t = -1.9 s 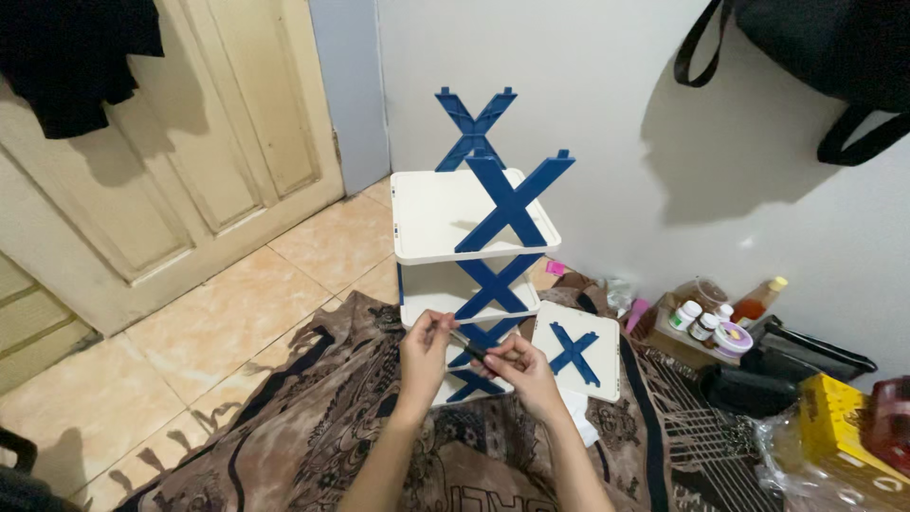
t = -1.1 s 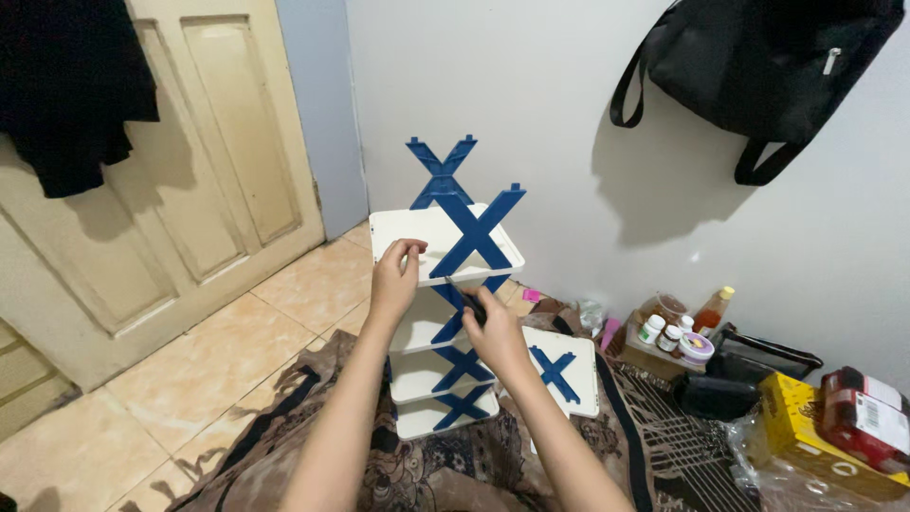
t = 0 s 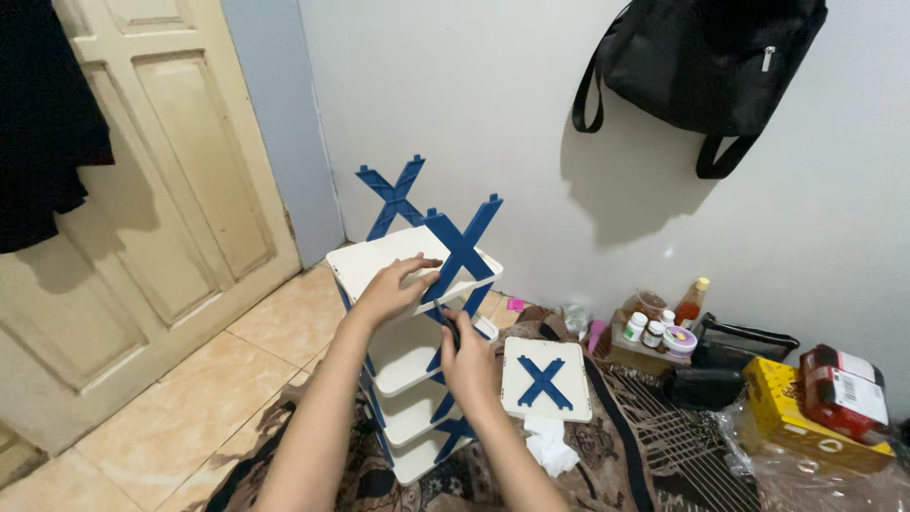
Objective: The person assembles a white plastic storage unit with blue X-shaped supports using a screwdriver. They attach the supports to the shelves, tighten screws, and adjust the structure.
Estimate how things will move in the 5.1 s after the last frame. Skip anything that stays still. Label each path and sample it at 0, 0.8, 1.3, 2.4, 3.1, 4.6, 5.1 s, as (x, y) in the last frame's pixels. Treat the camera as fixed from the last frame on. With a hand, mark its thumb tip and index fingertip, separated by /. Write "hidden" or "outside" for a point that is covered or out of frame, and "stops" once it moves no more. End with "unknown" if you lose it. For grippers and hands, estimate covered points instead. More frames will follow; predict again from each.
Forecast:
white shelf rack with blue X supports: (419, 338) (424, 340) (409, 324) (486, 348) (473, 351) (424, 345) (403, 342)
black-handled screwdriver: (451, 324) (509, 338) (519, 319) (518, 330) (560, 320) (485, 324) (458, 324)
left hand: (430, 279)/(434, 269) (428, 325)/(431, 282) (355, 278)/(359, 265) (512, 301)/(505, 295) (510, 290)/(479, 283) (456, 240)/(474, 248) (424, 234)/(443, 241)
right hand: (445, 327)/(447, 314) (496, 330)/(497, 318) (521, 329)/(514, 320) (514, 335)/(515, 330) (566, 323)/(557, 331) (480, 331)/(483, 313) (451, 328)/(453, 318)

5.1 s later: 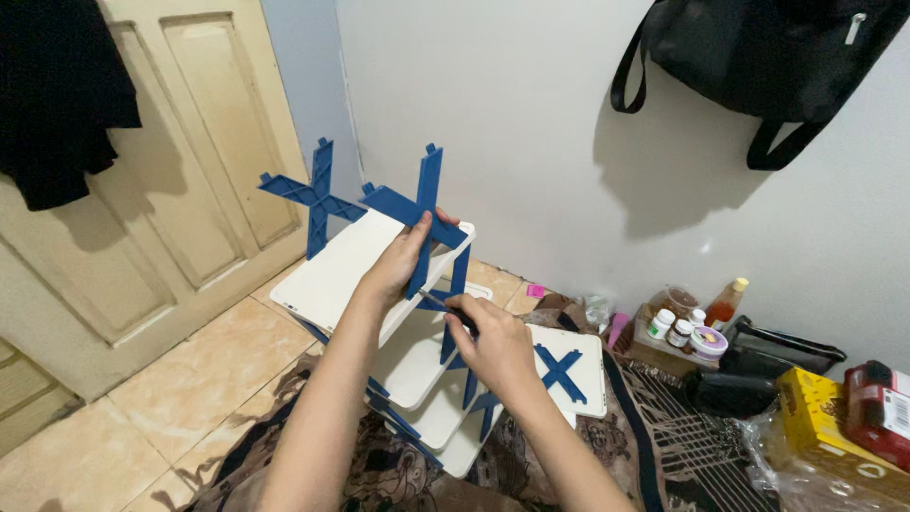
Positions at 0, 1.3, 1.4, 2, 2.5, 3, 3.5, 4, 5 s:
white shelf rack with blue X supports: (398, 327) (391, 312) (401, 316) (403, 309) (407, 305) (418, 311) stops
black-handled screwdriver: (455, 313) (444, 304) (456, 304) (468, 298) (466, 309) (476, 292) stops
left hand: (427, 213)/(448, 222) (412, 208)/(435, 216) (424, 213)/(446, 221) (443, 215)/(462, 225) (459, 222)/(472, 227) (447, 252)/(454, 240) (461, 267)/(452, 272) stops
right hand: (448, 316)/(450, 305) (433, 306)/(431, 296) (446, 308)/(446, 298) (458, 301)/(458, 291) (456, 305)/(459, 294) (473, 303)/(480, 288) (479, 294)/(479, 282) stops

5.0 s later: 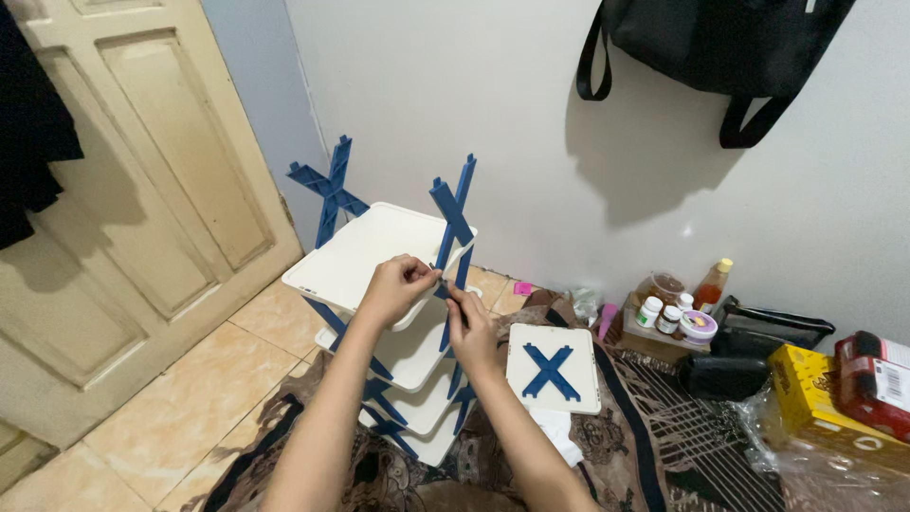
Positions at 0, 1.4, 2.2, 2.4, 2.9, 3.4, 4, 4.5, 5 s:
black-handled screwdriver: (454, 296) (465, 273) (514, 284) (540, 364) (468, 287) (379, 253) (375, 254) (371, 264) (375, 264)
left hand: (438, 275)/(425, 280) (438, 278)/(422, 285) (434, 278)/(419, 284) (441, 277)/(424, 274) (400, 261)/(405, 249) (349, 247)/(356, 241) (366, 242)/(367, 240) (353, 236)/(363, 232) (360, 242)/(360, 228)
right hand: (450, 301)/(450, 284) (458, 279)/(460, 275) (511, 295)/(511, 290) (530, 360)/(534, 354) (462, 294)/(466, 280) (370, 259)/(373, 251) (373, 267)/(376, 254) (367, 274)/(370, 265) (373, 269)/(373, 256)

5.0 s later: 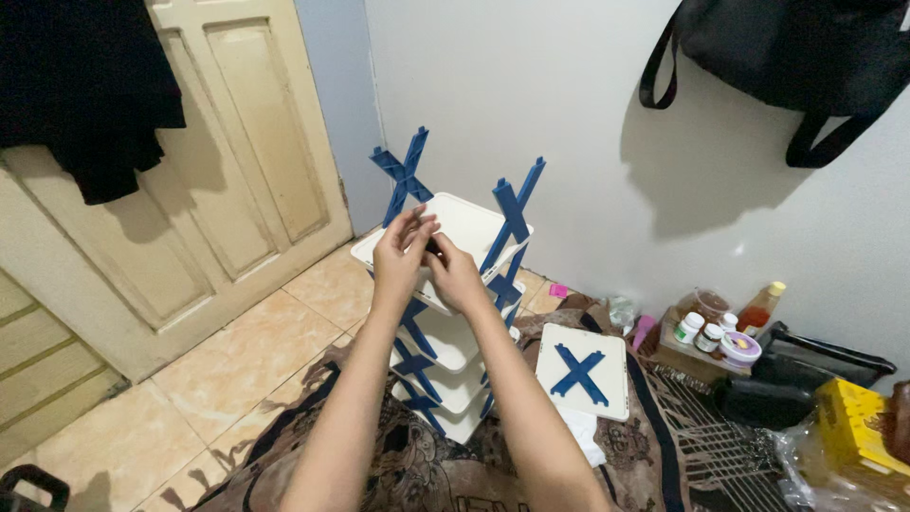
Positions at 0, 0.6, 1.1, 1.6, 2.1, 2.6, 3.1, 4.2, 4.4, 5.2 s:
white shelf rack with blue X supports: (444, 303) (445, 299) (447, 308) (455, 316) (427, 315) (439, 283) (464, 334) (473, 329) (476, 291) (441, 290)
black-handled screwdriver: (431, 246) (575, 212) (535, 214) (493, 239) (453, 262) (465, 225) (462, 282) (582, 235) (585, 231) (500, 291)
left hand: (420, 224)/(421, 211) (441, 282)/(421, 243) (433, 289)/(451, 265) (380, 262)/(385, 226) (368, 271)/(379, 245) (376, 241)/(395, 209) (397, 274)/(414, 252) (425, 204)/(437, 224) (445, 200)/(448, 213) (441, 215)/(435, 234)
right hand: (429, 251)/(429, 239) (549, 224)/(560, 220) (508, 239)/(531, 226) (480, 269)/(505, 252) (425, 280)/(454, 277) (435, 245)/(469, 246) (441, 296)/(464, 297) (545, 239)/(565, 239) (547, 234)/(570, 235) (506, 295)/(499, 287)

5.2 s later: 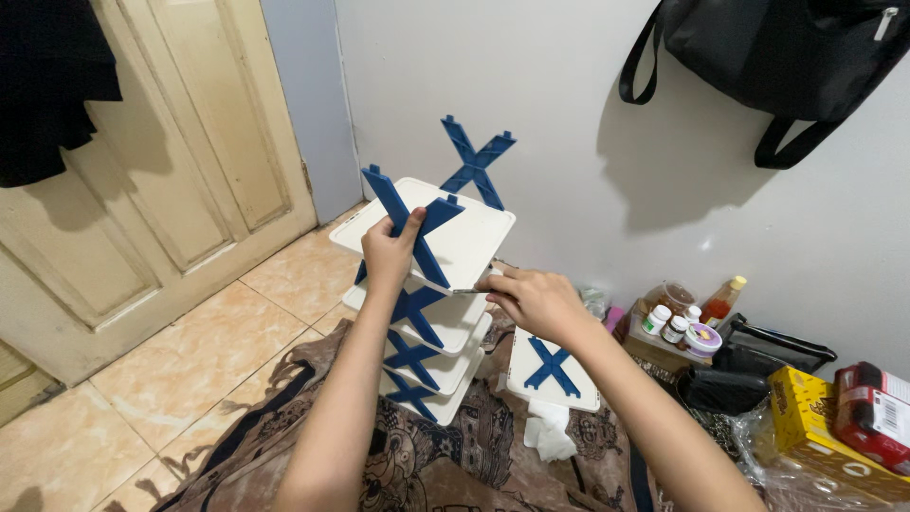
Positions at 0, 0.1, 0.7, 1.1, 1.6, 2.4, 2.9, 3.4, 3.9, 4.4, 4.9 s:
black-handled screwdriver: (485, 290) (484, 287) (483, 284) (487, 283) (477, 294) (473, 298) (475, 303) (479, 296) (474, 298) stops
left hand: (423, 209)/(415, 228) (424, 209)/(416, 229) (392, 209)/(395, 249) (367, 235)/(313, 222) (356, 238)/(326, 231) (355, 243)/(327, 235) stops
right hand: (492, 295)/(483, 286) (487, 290)/(480, 284) (479, 288)/(473, 287) (483, 287)/(477, 285) (473, 296)/(467, 296) (475, 300)/(468, 296) (473, 307)/(462, 298) (478, 300)/(470, 297) (474, 298)/(465, 298) (474, 314)/(460, 304) (468, 310)/(456, 305)

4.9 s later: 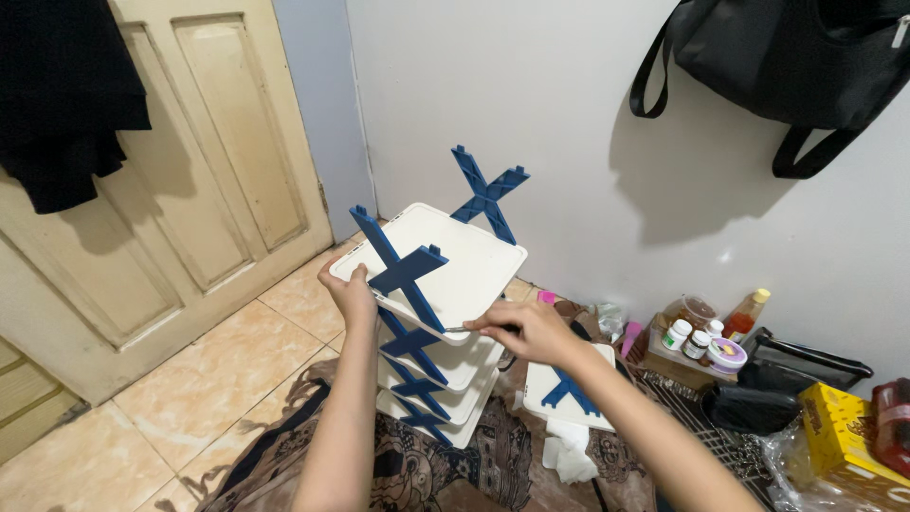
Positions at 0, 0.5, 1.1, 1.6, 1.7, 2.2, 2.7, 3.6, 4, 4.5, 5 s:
white shelf rack with blue X supports: (432, 319) (430, 319) (425, 312) (439, 349) (443, 346) (418, 356) (427, 351) (419, 351) stops
black-handled screwdriver: (483, 329) (481, 337) (524, 268) (543, 248) (554, 256) (527, 254) (557, 287) (523, 279) (511, 291) (513, 273) (505, 291)
left hand: (360, 266)/(336, 259) (360, 268)/(334, 262) (371, 273)/(341, 265) (485, 395)/(419, 365) (484, 383)/(424, 353) (506, 231)/(498, 217) (512, 231)/(522, 233) (502, 228)/(515, 241) (501, 227)/(509, 238) (499, 224)/(510, 240) (492, 219)/(503, 234)
right hand: (478, 334)/(467, 328) (471, 345)/(459, 338) (496, 277)/(513, 279) (525, 247)/(529, 250) (535, 249)/(533, 251) (509, 253)/(520, 252) (559, 297)/(564, 287) (526, 284)/(524, 278) (510, 301)/(511, 281) (518, 277)/(516, 275) (502, 301)/(505, 284)

